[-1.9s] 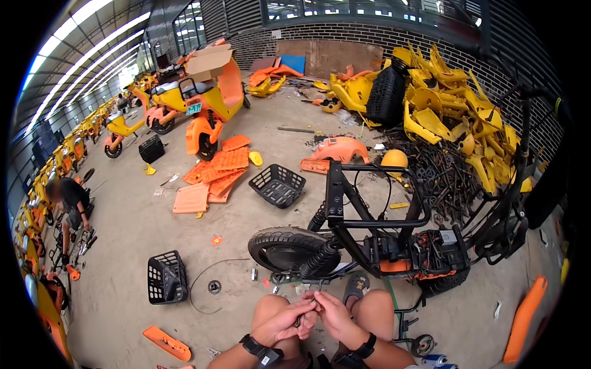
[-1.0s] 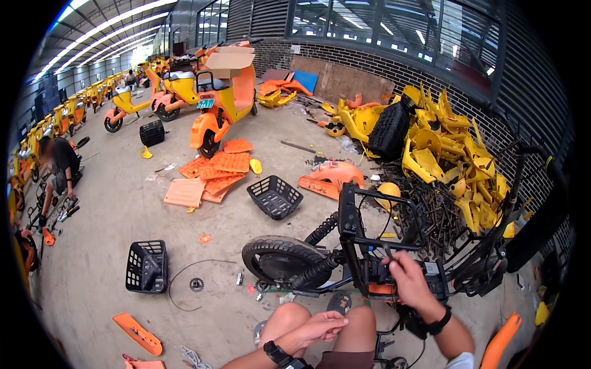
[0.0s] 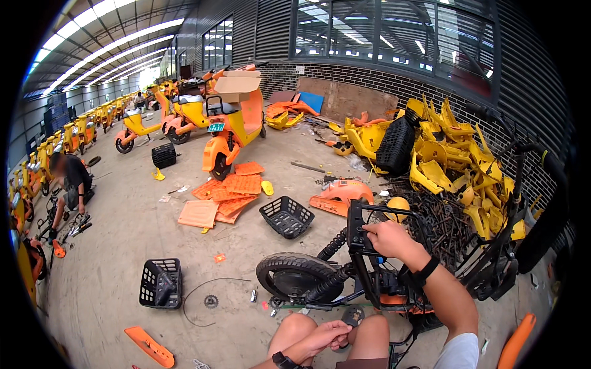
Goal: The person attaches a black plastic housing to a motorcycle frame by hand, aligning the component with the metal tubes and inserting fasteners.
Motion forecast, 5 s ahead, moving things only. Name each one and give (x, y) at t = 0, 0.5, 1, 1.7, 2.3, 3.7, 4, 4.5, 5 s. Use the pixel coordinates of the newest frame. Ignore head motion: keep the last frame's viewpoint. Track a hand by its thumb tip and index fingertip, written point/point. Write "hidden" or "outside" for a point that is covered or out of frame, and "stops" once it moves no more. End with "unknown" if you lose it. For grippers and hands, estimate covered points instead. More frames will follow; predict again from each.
dark metal double-ended ring wrench: (373, 232) (374, 234) (369, 216) (367, 217) (365, 216) (353, 257) (371, 239) (375, 238) (378, 236)
left hand: (350, 328)/(349, 332) (349, 327)/(348, 332) (342, 320)/(346, 324) (347, 239)/(358, 238) (349, 236)/(359, 235) stops
right hand: (371, 235)/(366, 229) (372, 238)/(365, 231) (373, 226)/(367, 222) (364, 222)/(368, 211) (359, 220)/(363, 208) (354, 266)/(353, 259) (377, 249)/(376, 248) (409, 213)/(402, 213) (396, 243)/(390, 240)

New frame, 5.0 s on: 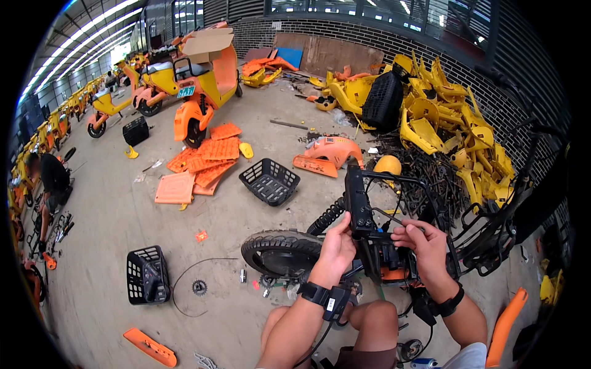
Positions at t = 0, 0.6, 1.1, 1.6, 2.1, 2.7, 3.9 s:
dark metal double-ended ring wrench: (388, 216) (377, 224) (387, 210) (385, 197) (319, 191) (387, 210) (371, 184)
right hand: (411, 226)/(402, 221) (385, 244)/(382, 236) (409, 207)/(408, 201) (393, 183)/(396, 183) (307, 165)/(307, 164) (405, 206)/(405, 206) (371, 179)/(371, 166)

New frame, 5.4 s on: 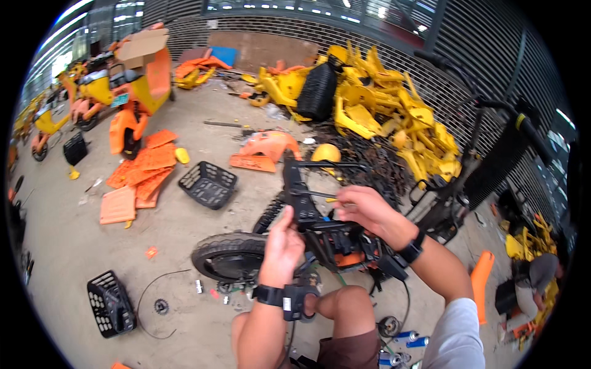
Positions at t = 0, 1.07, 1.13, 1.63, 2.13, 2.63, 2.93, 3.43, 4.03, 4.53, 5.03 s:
dark metal double-ended ring wrench: (319, 195) (308, 192) (308, 193) (309, 191) (332, 179) (323, 195) (324, 202) (321, 191) (314, 185) (308, 188) (296, 179)
right hand: (339, 195)/(335, 194) (301, 199)/(304, 195) (301, 201)/(305, 196) (303, 203)/(303, 196) (351, 163)/(345, 173) (343, 193)/(339, 196) (342, 204)/(343, 209) (337, 184)/(334, 177) (313, 173)/(312, 166) (309, 180)/(305, 164) (292, 176)/(285, 148)

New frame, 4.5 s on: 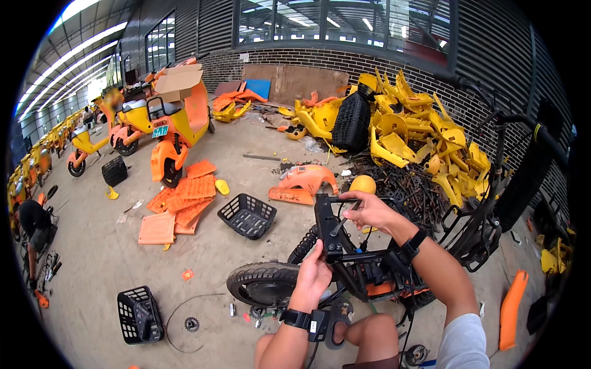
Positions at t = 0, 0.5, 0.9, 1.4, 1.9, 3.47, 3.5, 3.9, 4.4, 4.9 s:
dark metal double-ended ring wrench: (343, 221) (332, 213) (337, 219) (343, 229) (350, 240) (313, 202) (311, 204) (330, 217) (358, 237) (354, 219)
right hand: (343, 215)/(341, 199) (328, 210)/(322, 184) (315, 212)/(299, 187) (312, 259)/(305, 251) (361, 248)/(360, 241) (311, 204)/(307, 192) (309, 205)/(304, 193) (308, 267)/(301, 261) (370, 243)/(367, 235) (366, 210)/(367, 206)

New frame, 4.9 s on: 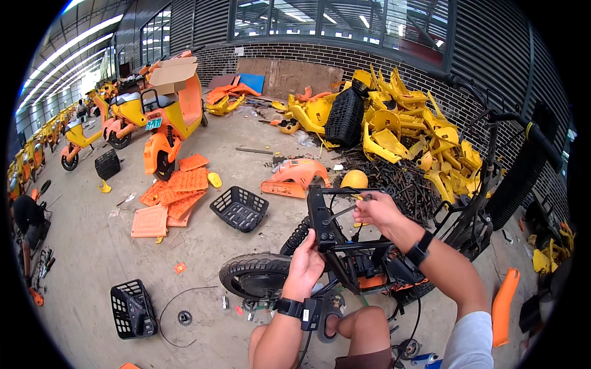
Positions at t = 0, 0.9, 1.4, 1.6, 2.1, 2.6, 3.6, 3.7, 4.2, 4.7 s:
dark metal double-ended ring wrench: (345, 211) (333, 196) (343, 316) outside outside outside hidden hidden (331, 284) (334, 303)
left hand: (311, 229)/(321, 229) (315, 231)/(325, 230) (299, 237)/(305, 237) (300, 238)/(304, 236) (308, 237)/(309, 233) (297, 243)/(297, 233) (380, 282)/(376, 282) (389, 285)/(388, 288) (322, 284)/(325, 283) (318, 278)/(321, 283)
right hand: (358, 202)/(359, 198) (324, 175)/(315, 175) outside/(316, 357) outside outside outside (319, 289)/(313, 287) (318, 295)/(313, 294) (352, 271)/(344, 273) (336, 294)/(330, 300)

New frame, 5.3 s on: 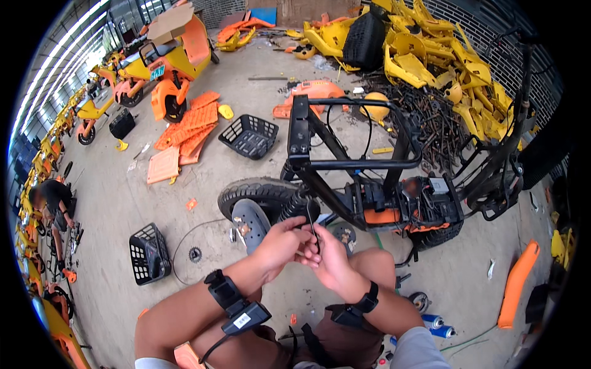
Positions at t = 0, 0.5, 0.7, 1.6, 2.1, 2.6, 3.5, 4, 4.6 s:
dark metal double-ended ring wrench: (314, 232) (306, 232) (300, 232) (288, 223) (287, 222) (296, 236) (303, 232) (301, 239) (338, 140)
left hand: (309, 234)/(303, 221) (297, 223)/(297, 216) (296, 213)/(298, 211) (279, 205)/(288, 194) (277, 204)/(286, 194) (286, 220)/(302, 214) (290, 218)/(305, 208) (288, 212)/(305, 204) (298, 206)/(300, 196)
right hand: (316, 225)/(307, 234) (309, 228)/(297, 229) (301, 241)/(291, 234) (317, 248)/(300, 228) (329, 238)/(293, 233) (314, 251)/(291, 248) (302, 249)/(301, 235) (309, 248)/(287, 260) (341, 144)/(340, 144)

